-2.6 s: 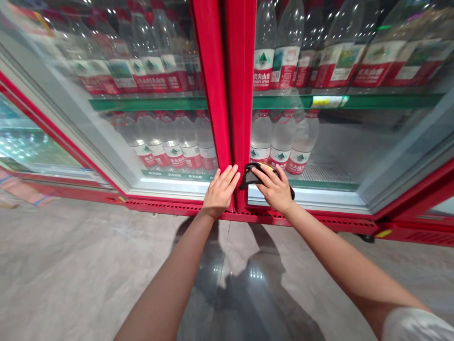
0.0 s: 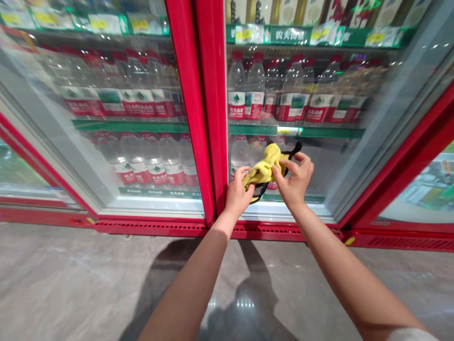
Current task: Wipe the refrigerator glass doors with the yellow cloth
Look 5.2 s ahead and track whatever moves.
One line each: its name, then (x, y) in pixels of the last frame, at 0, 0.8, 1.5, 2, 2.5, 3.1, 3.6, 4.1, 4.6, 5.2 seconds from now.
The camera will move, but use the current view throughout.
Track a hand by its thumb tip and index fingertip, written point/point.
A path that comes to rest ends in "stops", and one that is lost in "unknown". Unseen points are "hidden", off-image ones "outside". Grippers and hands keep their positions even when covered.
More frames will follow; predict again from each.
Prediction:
yellow cloth with black trim: (267, 168) (249, 180) (247, 205) (246, 213) (243, 219) (269, 218) (289, 217) (306, 216) (311, 214) (322, 212)
left hand: (252, 185)/(250, 171) (223, 176)/(229, 175) (222, 186)/(230, 184) (217, 212)/(230, 203) (219, 220)/(231, 207) (232, 227)/(244, 214) (248, 235)/(259, 223) (262, 226)/(274, 217) (269, 224)/(282, 217) (278, 223)/(294, 217)
right hand: (274, 167)/(277, 160) (239, 188)/(234, 176) (245, 208)/(235, 207) (242, 222)/(232, 222) (243, 228)/(233, 228) (265, 225)/(255, 226) (285, 225)/(275, 224) (301, 223)/(291, 221) (305, 220)/(295, 218) (317, 216)/(325, 203)

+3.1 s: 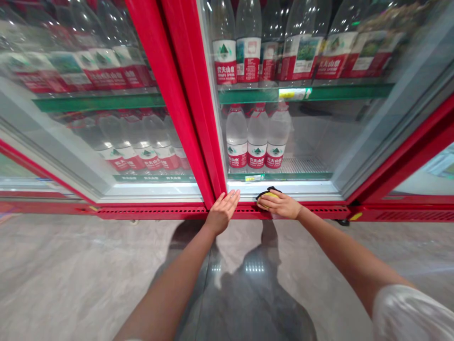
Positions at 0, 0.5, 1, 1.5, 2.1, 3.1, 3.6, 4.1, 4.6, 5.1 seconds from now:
yellow cloth with black trim: (269, 198) (291, 196) (309, 194) (315, 192) (327, 189) (346, 190) (358, 176) (360, 167) (344, 172) (345, 165)
left hand: (230, 209)/(242, 196) (247, 216)/(258, 204) (262, 207)/(274, 197) (269, 205)/(283, 196) (278, 203)/(296, 196) (283, 201)/(302, 193) (289, 201)/(308, 190) (285, 201)/(304, 191) (279, 200)/(298, 192) (281, 198)/(298, 186)
right hand: (265, 206)/(254, 207) (286, 204)/(275, 204) (304, 201)/(293, 200) (308, 199)/(297, 197) (321, 193)/(331, 180) (350, 190)/(378, 184) (359, 178)/(388, 168) (356, 170)/(384, 163) (334, 179)/(355, 163) (335, 175)/(357, 154)

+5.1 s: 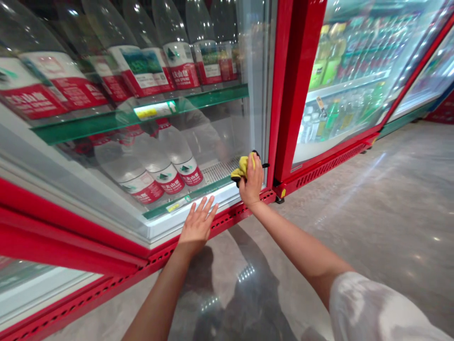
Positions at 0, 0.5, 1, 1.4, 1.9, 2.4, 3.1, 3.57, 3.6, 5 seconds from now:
yellow cloth with black trim: (246, 169) (246, 174) (227, 180) (217, 193) (212, 197) (190, 196) (188, 225) (180, 231) (181, 230) (136, 243)
left hand: (208, 224)/(219, 205) (203, 226)/(215, 208) (185, 233)/(198, 216) (169, 246)/(182, 226) (155, 256)/(169, 234) (171, 246)/(176, 225) (159, 259)/(167, 235) (152, 263)/(157, 237) (151, 263)/(156, 238) (90, 306)/(106, 274)
right hand: (245, 179)/(249, 157) (245, 184)/(251, 163) (227, 190)/(218, 175) (218, 201)/(204, 194) (211, 207)/(196, 201) (193, 205)/(173, 202) (185, 233)/(165, 231) (177, 238)/(154, 242) (178, 239)/(155, 243) (133, 255)/(106, 262)

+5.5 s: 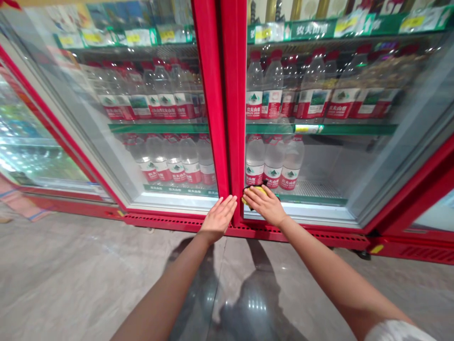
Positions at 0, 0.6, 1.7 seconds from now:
yellow cloth with black trim: (258, 196) (248, 192) (255, 188)
left hand: (226, 217)/(238, 202) (221, 211)/(231, 195) (228, 208)/(240, 190)
right hand: (252, 203)/(242, 198) (243, 199)/(232, 195) (253, 200)/(243, 193)

